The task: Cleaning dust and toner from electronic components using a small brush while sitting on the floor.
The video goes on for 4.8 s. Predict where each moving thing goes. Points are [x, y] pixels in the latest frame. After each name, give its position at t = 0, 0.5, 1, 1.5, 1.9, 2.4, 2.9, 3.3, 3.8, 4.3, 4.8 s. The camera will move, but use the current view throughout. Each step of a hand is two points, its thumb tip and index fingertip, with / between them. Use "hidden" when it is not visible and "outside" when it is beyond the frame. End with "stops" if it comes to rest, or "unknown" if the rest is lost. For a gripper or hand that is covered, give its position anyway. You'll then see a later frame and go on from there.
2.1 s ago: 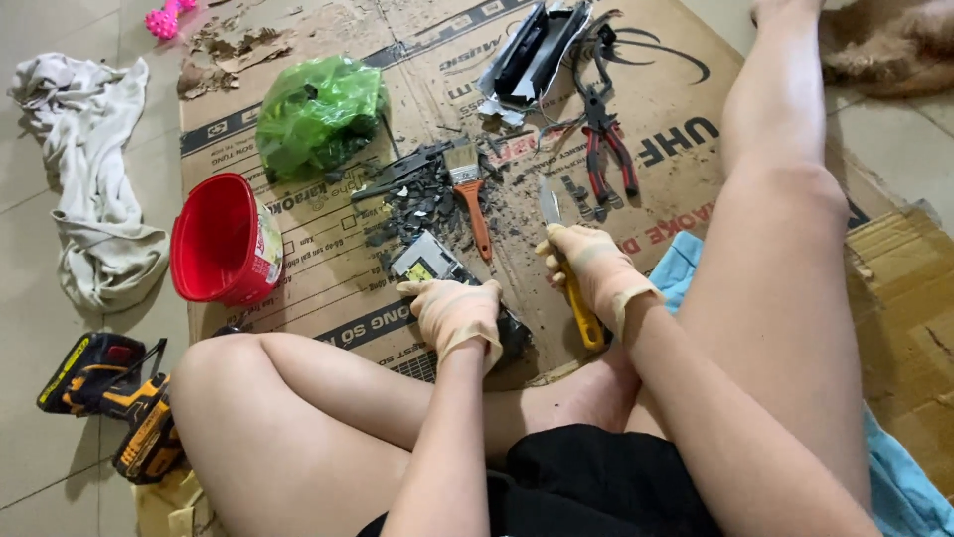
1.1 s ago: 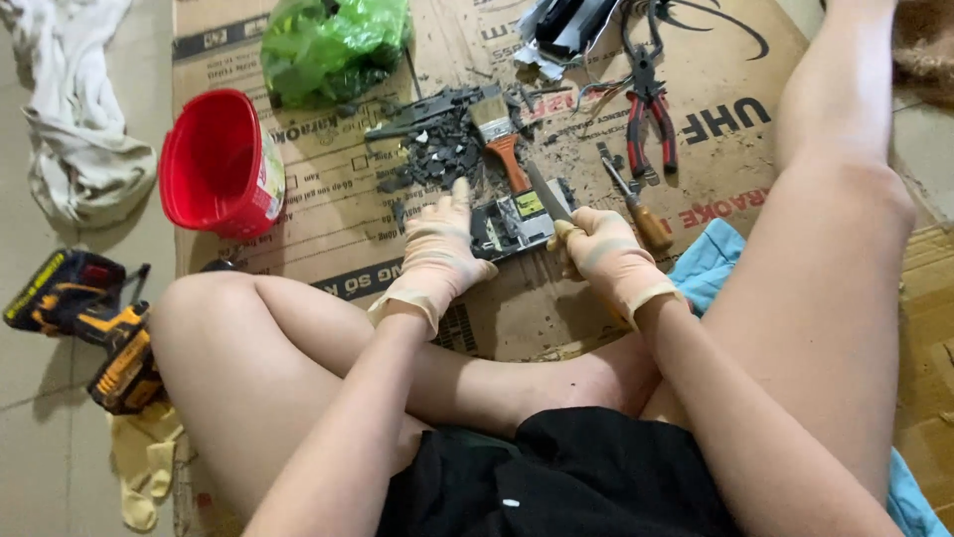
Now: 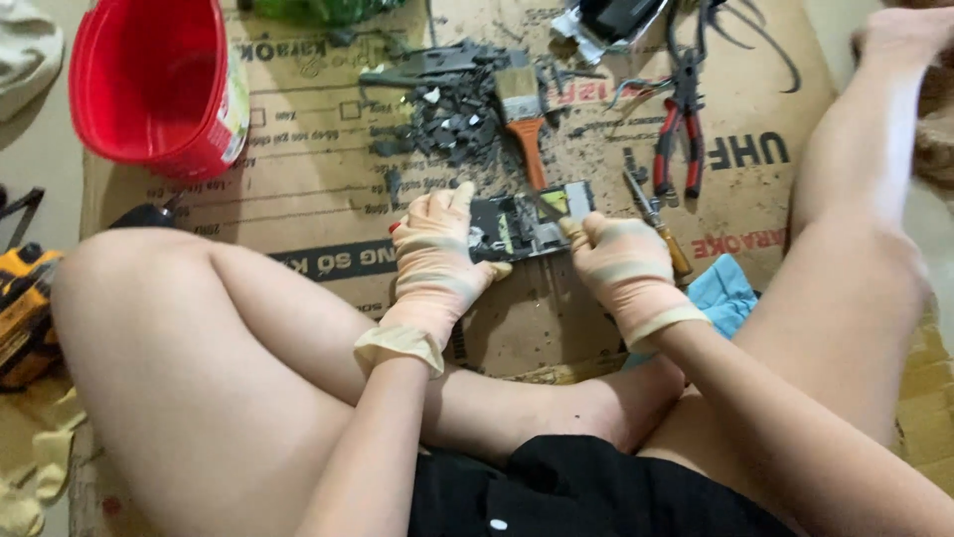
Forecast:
yellow-handled knife: [581, 239] [573, 226] [567, 239] [578, 245] [574, 245] [575, 239] [569, 242] [574, 240] [569, 239] [569, 240] [561, 251]
right hand: [576, 231]/[587, 247] [564, 216]/[585, 243] [557, 230]/[564, 256] [575, 244]/[583, 262] [574, 242]/[576, 260] [575, 242]/[573, 257] [565, 237]/[562, 262] [573, 238]/[573, 256] [565, 228]/[569, 254] [563, 239]/[563, 258] [558, 247]/[566, 267]

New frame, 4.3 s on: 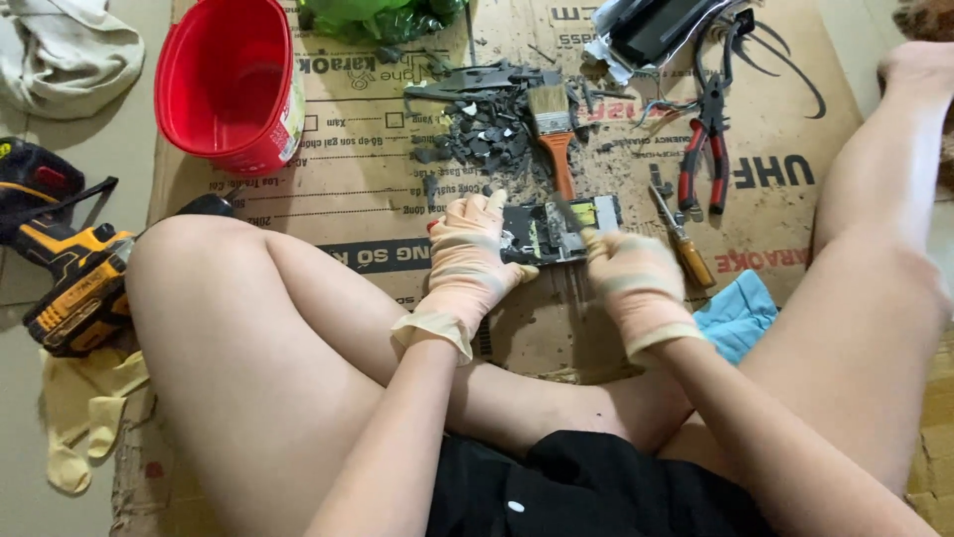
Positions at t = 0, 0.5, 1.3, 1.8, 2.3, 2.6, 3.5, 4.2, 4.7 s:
yellow-handled knife: [595, 246] [586, 256] [618, 249] [610, 251] [605, 251] [598, 255] [602, 250] [617, 257] [626, 249]
right hand: [589, 244]/[588, 264] [584, 253]/[590, 273] [614, 245]/[621, 264] [610, 253]/[615, 268] [605, 254]/[605, 264] [607, 255]/[606, 266] [597, 246]/[601, 267] [622, 260]/[631, 277] [622, 240]/[634, 271]

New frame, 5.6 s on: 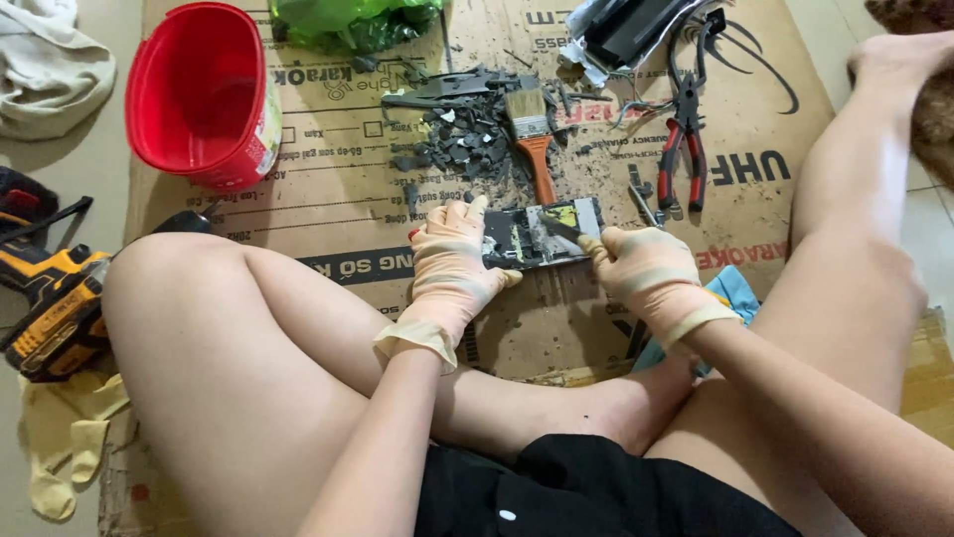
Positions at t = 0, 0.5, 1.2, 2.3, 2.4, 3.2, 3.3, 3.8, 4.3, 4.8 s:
yellow-handled knife: [595, 248] [589, 249] [586, 267] [592, 273] [600, 262] [588, 274] [591, 273] [588, 267] [582, 268] [593, 260]
right hand: [599, 249]/[612, 262] [592, 249]/[601, 263] [583, 266]/[593, 278] [585, 271]/[603, 288] [596, 263]/[612, 280] [585, 275]/[598, 287] [585, 270]/[603, 286] [583, 266]/[596, 281] [574, 263]/[586, 287] [591, 263]/[601, 277]

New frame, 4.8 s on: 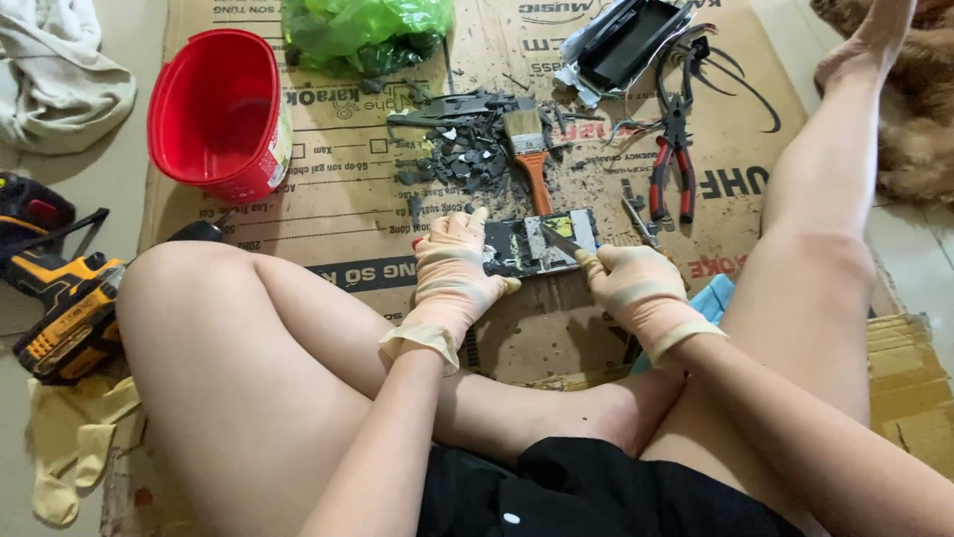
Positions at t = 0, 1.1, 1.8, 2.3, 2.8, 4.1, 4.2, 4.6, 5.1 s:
yellow-handled knife: [593, 264] [594, 285] [594, 285] [594, 285] [594, 290] [617, 286] [650, 245] [677, 204] [643, 213]
right hand: [592, 267]/[602, 281] [597, 289]/[614, 298] [594, 288]/[613, 301] [591, 284]/[613, 299] [590, 290]/[612, 309] [597, 285]/[601, 291] [617, 244]/[621, 254] [618, 200]/[626, 188] [546, 181]/[556, 192]

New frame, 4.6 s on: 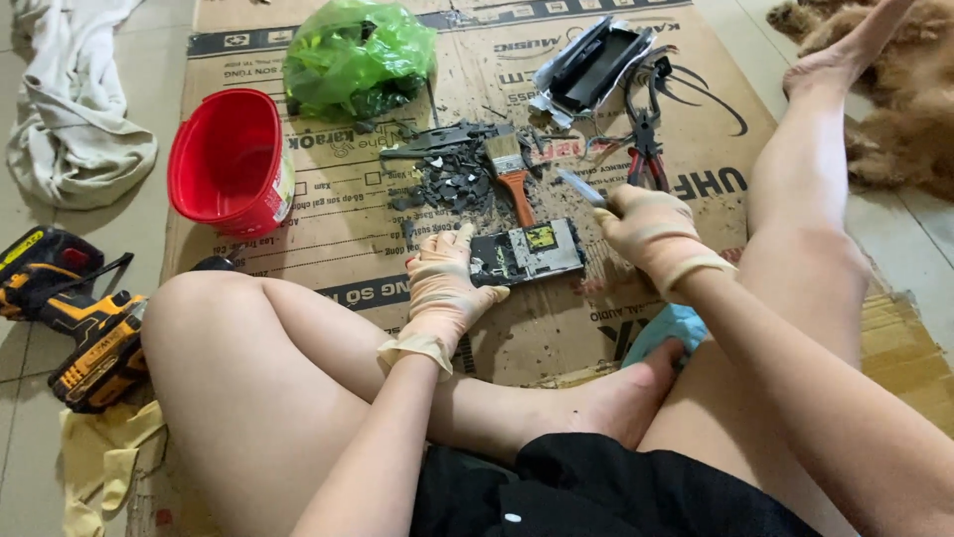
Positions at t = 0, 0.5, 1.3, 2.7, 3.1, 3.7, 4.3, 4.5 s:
yellow-handled knife: [619, 213] [583, 222] stops
orange-handled paintbrush: [510, 178] [513, 178] [526, 131] [603, 168] [582, 170] [567, 227] [544, 222] [557, 188]
right hand: [597, 217]/[606, 205] [528, 203]/[540, 213] [523, 159]/[543, 165] [585, 158]/[589, 172] [564, 144]/[565, 158] [567, 195]/[562, 207] [542, 193]/[538, 210] [550, 174]/[547, 186]

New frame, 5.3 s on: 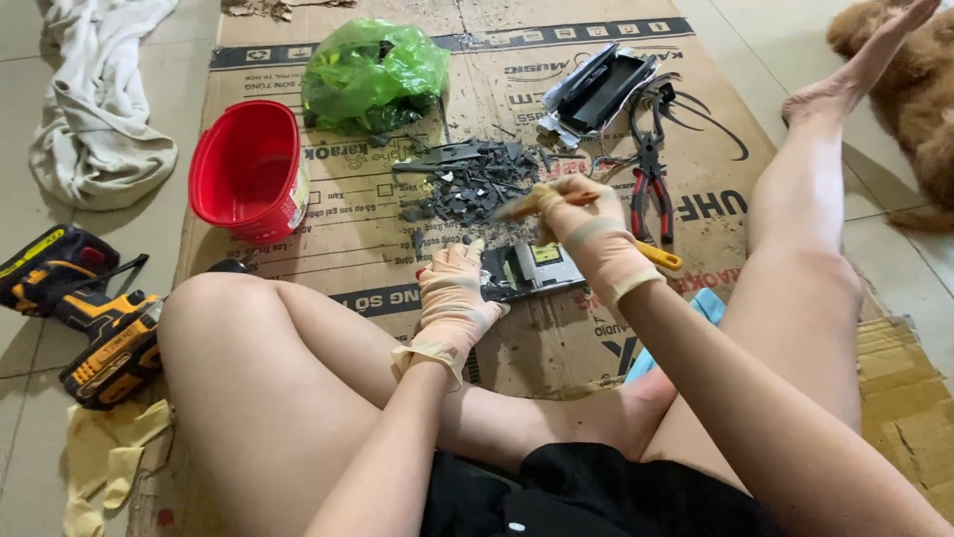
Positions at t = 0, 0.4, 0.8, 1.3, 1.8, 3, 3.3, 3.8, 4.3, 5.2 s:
orange-handled paintbrush: [546, 200] [587, 233] [578, 223] [601, 261] [579, 283] [579, 279] [563, 268] [564, 274] [610, 225] [596, 194]
left hand: [503, 313]/[477, 243] [502, 312]/[475, 243] [502, 310]/[476, 242] [501, 307]/[479, 239] [500, 308]/[478, 238] [501, 310]/[478, 241] [497, 311]/[477, 241] [490, 304]/[471, 236] [484, 245]/[447, 210] [533, 237]/[523, 216]
right hand: [537, 190]/[537, 195] [572, 211]/[582, 225] [569, 209]/[566, 216] [613, 247]/[594, 247] [577, 285]/[577, 268] [580, 269]/[577, 261] [568, 255]/[566, 248] [569, 261]/[571, 252] [620, 214]/[617, 211] [615, 182]/[609, 189]

